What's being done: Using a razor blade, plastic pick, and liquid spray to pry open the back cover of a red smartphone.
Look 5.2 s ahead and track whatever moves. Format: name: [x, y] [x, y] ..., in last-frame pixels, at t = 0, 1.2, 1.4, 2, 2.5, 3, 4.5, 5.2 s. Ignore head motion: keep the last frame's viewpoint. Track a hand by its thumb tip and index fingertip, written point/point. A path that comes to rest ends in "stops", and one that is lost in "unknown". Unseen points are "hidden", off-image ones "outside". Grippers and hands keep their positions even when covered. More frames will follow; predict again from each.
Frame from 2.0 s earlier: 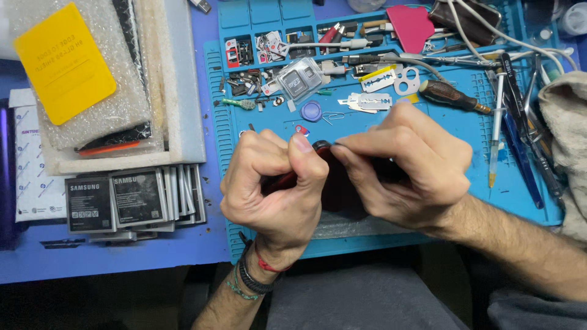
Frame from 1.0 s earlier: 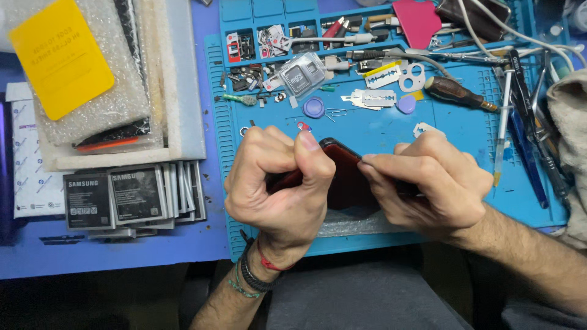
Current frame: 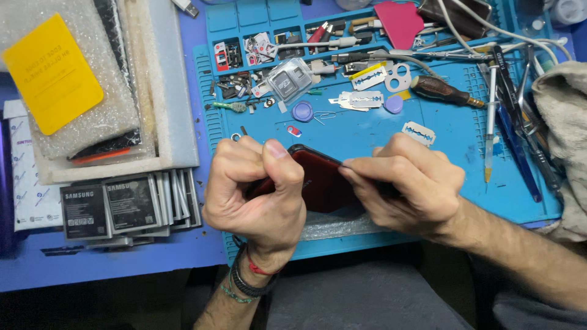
flat black pry pick: [386, 188] [386, 187] [383, 181] [393, 185] [428, 204] [396, 190] [423, 199] [378, 179]
right hand: [347, 165]/[353, 162] [346, 165]/[355, 162] [338, 160]/[348, 157] [351, 164]/[360, 161] [393, 187]/[400, 181] [353, 169]/[362, 162] [387, 182]/[396, 180] [336, 160]/[346, 155]

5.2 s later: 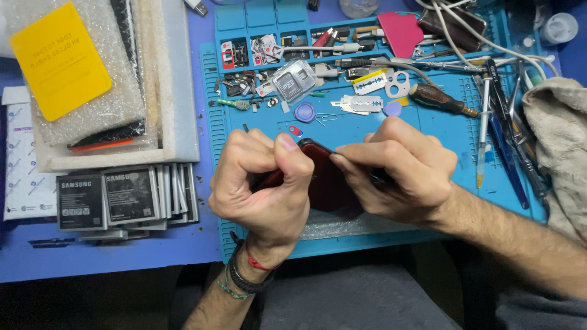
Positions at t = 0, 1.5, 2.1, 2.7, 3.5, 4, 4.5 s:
flat black pry pick: [379, 175] [397, 189] [374, 170] [429, 208] [380, 175] [401, 185] [408, 193]
right hand: [339, 156]/[348, 151] [360, 167]/[369, 165] [329, 146]/[340, 144] [397, 191]/[402, 185] [339, 154]/[350, 154] [364, 168]/[373, 167] [377, 179]/[384, 176]

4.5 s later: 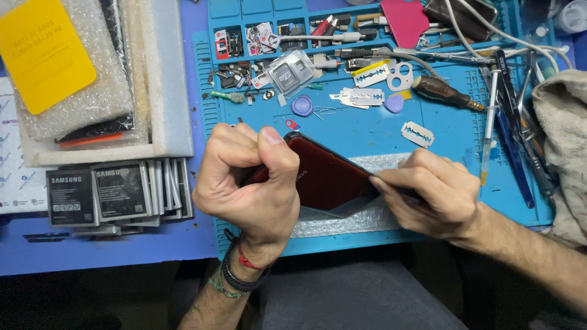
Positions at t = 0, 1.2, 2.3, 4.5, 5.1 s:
red Samsung smartphone: [316, 176] [317, 179] [315, 176] [359, 193] [359, 193]
flat black pry pick: [408, 192] [385, 181] [389, 171] [372, 138] [372, 138]
clear plastic spray bottle: [360, 2] [360, 2] [360, 2] [521, 154] [391, 176]
left hand: [270, 130]/[261, 172] [272, 136]/[262, 180] [260, 127]/[253, 171] [362, 237]/[323, 127] [361, 236]/[327, 133]
right hand: [376, 177]/[384, 174] [342, 159]/[353, 156] [348, 162]/[356, 156] [492, 151]/[471, 120] [391, 192]/[402, 158]

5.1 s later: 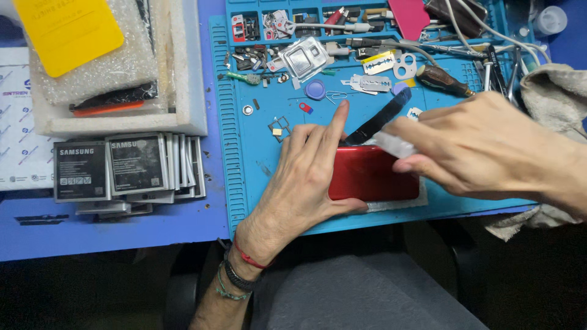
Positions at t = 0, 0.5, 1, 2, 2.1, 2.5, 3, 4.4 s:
red Samsung smartphone: [365, 173] [365, 173] [365, 173] [362, 122] [342, 110] [323, 118] [313, 120] [315, 127]
flat black pry pick: [379, 119] [379, 119] [379, 119] [379, 119] [379, 119] [379, 119] [376, 97] [410, 146]
clear plastic spray bottle: [404, 145] [383, 71] outside stops
left hand: [369, 212]/[342, 106] [371, 212]/[344, 106] [372, 209]/[343, 98] [307, 106]/[275, 58] [266, 72]/[285, 48] [226, 41]/[300, 45] [248, 48]/[295, 52] [256, 62]/[300, 66]

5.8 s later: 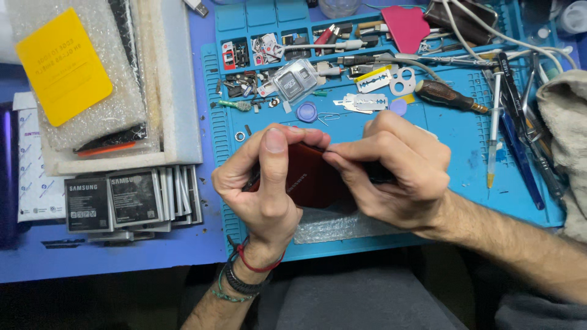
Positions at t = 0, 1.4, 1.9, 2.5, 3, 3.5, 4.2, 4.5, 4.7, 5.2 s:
red Samsung smartphone: [312, 179] [307, 180] [303, 182] [306, 181] [307, 181] [306, 186] [310, 184] [318, 183] [317, 185] [312, 191]
flat black pry pick: [378, 172] [393, 184] [382, 175] [379, 179] [408, 193] [371, 171] [380, 174] [412, 193] [414, 196] [372, 162]
left hand: [273, 132]/[302, 142] [262, 130]/[296, 141] [270, 132]/[309, 139] [275, 135]/[307, 141] [264, 133]/[297, 141] [275, 136]/[310, 137] [279, 133]/[309, 134] [279, 130]/[311, 131] [280, 131]/[312, 132] [285, 137]/[318, 137]
right hand: [330, 151]/[341, 151] [353, 165]/[360, 165] [333, 157]/[344, 157] [337, 161]/[348, 157] [373, 176]/[377, 172] [322, 151]/[332, 150] [334, 153]/[342, 153] [375, 178]/[381, 172] [377, 181]/[381, 176] [320, 148]/[331, 146]

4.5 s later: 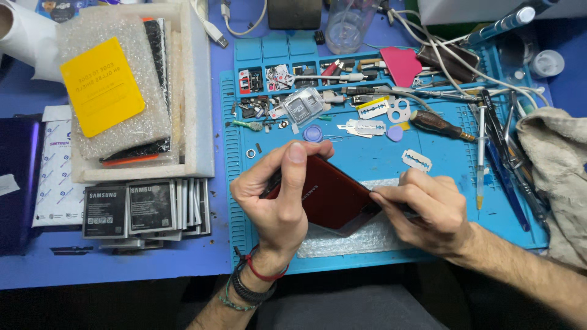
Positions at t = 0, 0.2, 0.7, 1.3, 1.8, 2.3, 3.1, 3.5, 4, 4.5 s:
flat black pry pick: [407, 210] [410, 213] [371, 181] [408, 158] [397, 183] [384, 184] [363, 186] [352, 179] [352, 179] [368, 192]
right hand: [374, 195]/[380, 189] [376, 198]/[379, 193] [328, 164]/[337, 163] [385, 150]/[385, 146] [360, 178]/[362, 172] [355, 169]/[359, 170] [363, 178]/[360, 180] [355, 172]/[354, 176] [353, 172]/[353, 177] [373, 188]/[371, 189]

